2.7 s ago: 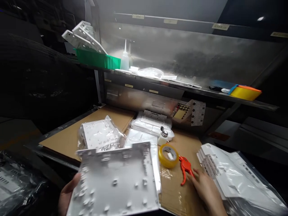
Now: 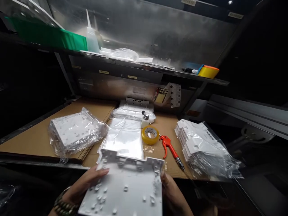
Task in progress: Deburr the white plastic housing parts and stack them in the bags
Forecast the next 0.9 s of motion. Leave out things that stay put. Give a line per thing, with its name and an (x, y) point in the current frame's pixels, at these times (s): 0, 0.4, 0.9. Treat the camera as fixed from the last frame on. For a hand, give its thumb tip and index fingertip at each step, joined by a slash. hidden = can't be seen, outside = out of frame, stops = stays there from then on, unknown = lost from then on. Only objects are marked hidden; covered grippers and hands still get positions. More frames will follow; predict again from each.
white plastic housing panel: (125, 187) (182, 184) (180, 180)
left hand: (107, 170)/(112, 168) (125, 166)/(125, 160) (123, 153)/(120, 151)
right hand: (161, 167)/(150, 168) (206, 190)/(197, 185) (206, 187)/(197, 181)

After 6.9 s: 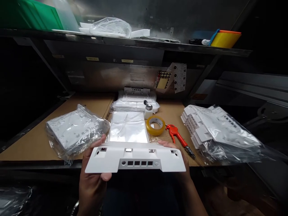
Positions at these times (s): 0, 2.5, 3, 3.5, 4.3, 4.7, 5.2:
white plastic housing panel: (135, 157) hidden hidden hidden (111, 152) (111, 153) (109, 156)
small white wipe: hidden (156, 137) (130, 148) (119, 160) (133, 152) (92, 183) (87, 192)
right hand: (167, 154)/(165, 146) (157, 141)/(157, 136) (132, 153)/(129, 149) (124, 164)/(120, 160) (133, 158)/(131, 154) (100, 188)/(90, 184) (98, 195)/(88, 189)

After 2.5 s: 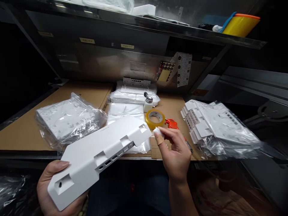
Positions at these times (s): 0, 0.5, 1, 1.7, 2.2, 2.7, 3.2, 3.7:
white plastic housing panel: hidden hidden hidden (108, 144) (108, 146) (105, 148) (117, 147) (114, 146)
small white wipe: (157, 131) (128, 141) (116, 154) (131, 145) (85, 177) (79, 187) (152, 149) (79, 185)
right hand: (158, 135)/(158, 129) (130, 146)/(127, 142) (121, 158)/(118, 153) (131, 152)/(129, 148) (95, 183)/(83, 179) (92, 190)/(79, 185) (150, 154)/(149, 152) (94, 183)/(79, 183)

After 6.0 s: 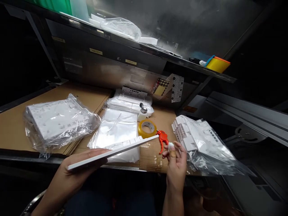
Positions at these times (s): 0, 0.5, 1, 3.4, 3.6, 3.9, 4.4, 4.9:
white plastic housing panel: (115, 151) (116, 151) (125, 149) hidden hidden (114, 162) (116, 161) (117, 153)
small white wipe: (171, 146) (167, 145) (174, 146) (151, 132) (151, 132) (153, 132) (116, 125) (151, 119)
left hand: (108, 156)/(108, 153) (109, 159)/(109, 153) (78, 167)/(89, 133) unknown
right hand: (172, 147)/(173, 142) (165, 146)/(169, 141) (177, 146)/(168, 143) (155, 135)/(152, 130) (153, 133)/(150, 129) (154, 133)/(152, 130) (121, 133)/(115, 126) (151, 119)/(152, 118)

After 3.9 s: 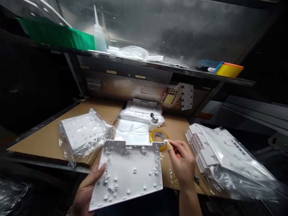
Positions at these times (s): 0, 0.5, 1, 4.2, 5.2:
white plastic housing panel: (130, 173) (132, 173) (133, 164) (116, 204) (194, 186)
small white wipe: (166, 143) (132, 137) (163, 129) hidden hidden
clear empty plastic bag: (133, 132) (133, 132) (133, 132) (133, 132) (133, 147)
left hand: (106, 166)/(103, 147) (129, 160)/(124, 141) (113, 156)/(114, 143) (95, 191)/(102, 175) (132, 164)/(127, 158)
right hand: (167, 144)/(165, 141) (136, 145)/(132, 138) (162, 129)/(164, 128) (173, 162)/(167, 160) (227, 200)/(215, 190)

